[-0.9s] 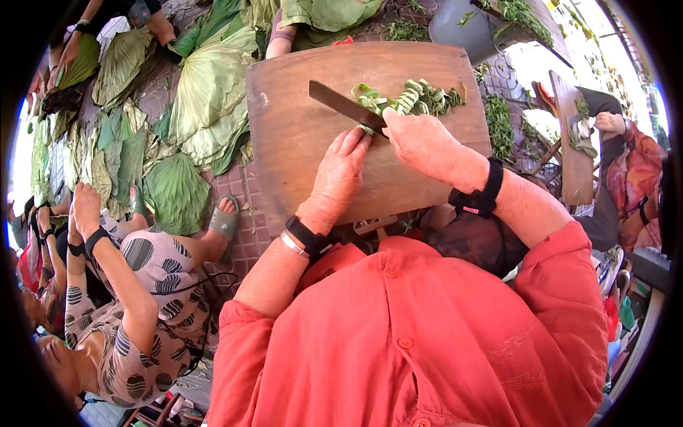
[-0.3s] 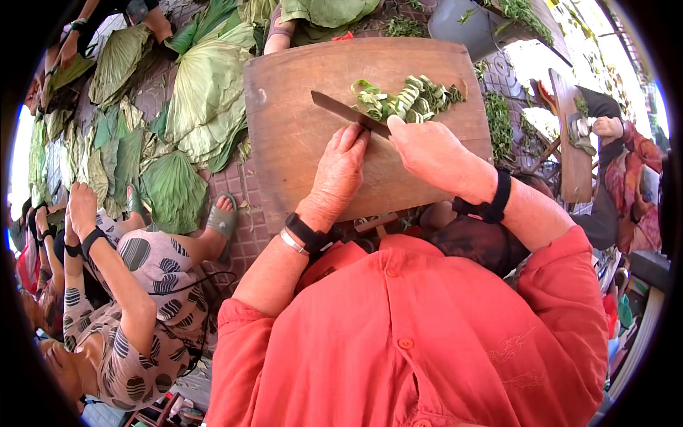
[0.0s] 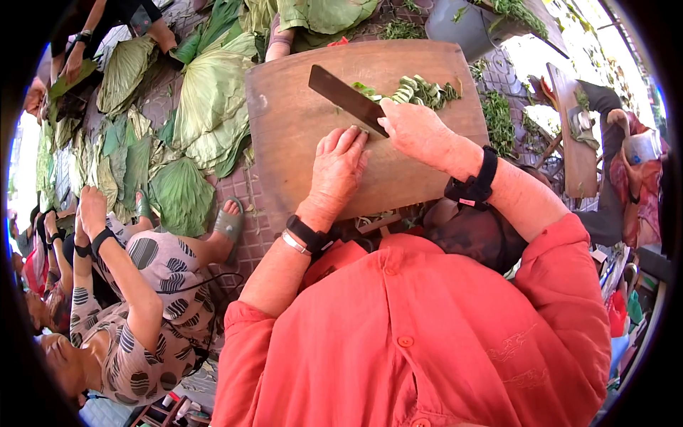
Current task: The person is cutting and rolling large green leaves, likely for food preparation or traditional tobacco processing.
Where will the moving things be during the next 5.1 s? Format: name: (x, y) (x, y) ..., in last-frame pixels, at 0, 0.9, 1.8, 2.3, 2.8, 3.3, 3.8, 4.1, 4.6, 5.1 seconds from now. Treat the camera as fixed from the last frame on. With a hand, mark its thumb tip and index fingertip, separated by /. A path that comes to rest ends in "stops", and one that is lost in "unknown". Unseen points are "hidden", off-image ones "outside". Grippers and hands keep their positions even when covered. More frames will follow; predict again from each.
dark-bladed cleaver: (353, 102) (351, 107) (333, 120) (348, 124) (327, 115) (325, 128) (334, 125) (319, 132) (330, 134) (328, 134)
rolled green leaf: (362, 131) hidden (344, 146) (344, 148) (343, 147) (339, 148) (342, 149) (337, 149) (337, 150) (333, 162)
left hand: (358, 154)/(365, 133) (355, 152)/(360, 139) (347, 176)/(352, 161) (346, 174)/(351, 162) (345, 176)/(350, 162) (345, 173)/(350, 159) (347, 173)/(350, 161) (345, 171)/(349, 159) (346, 173)/(349, 160) (336, 178)/(324, 164)
right hand: (383, 122)/(391, 117) (384, 128)/(390, 123) (380, 143)/(380, 136) (389, 147)/(395, 142) (367, 138)/(370, 132) (372, 152)/(372, 143) (379, 149)/(381, 142) (364, 157)/(364, 146) (370, 153)/(375, 148) (375, 154)/(373, 147)

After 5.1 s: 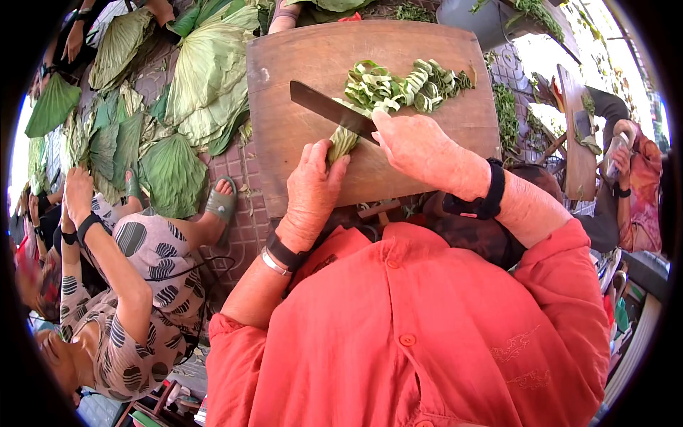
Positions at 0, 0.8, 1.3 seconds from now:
dark-bladed cleaver: (338, 113) (334, 116) (350, 105)

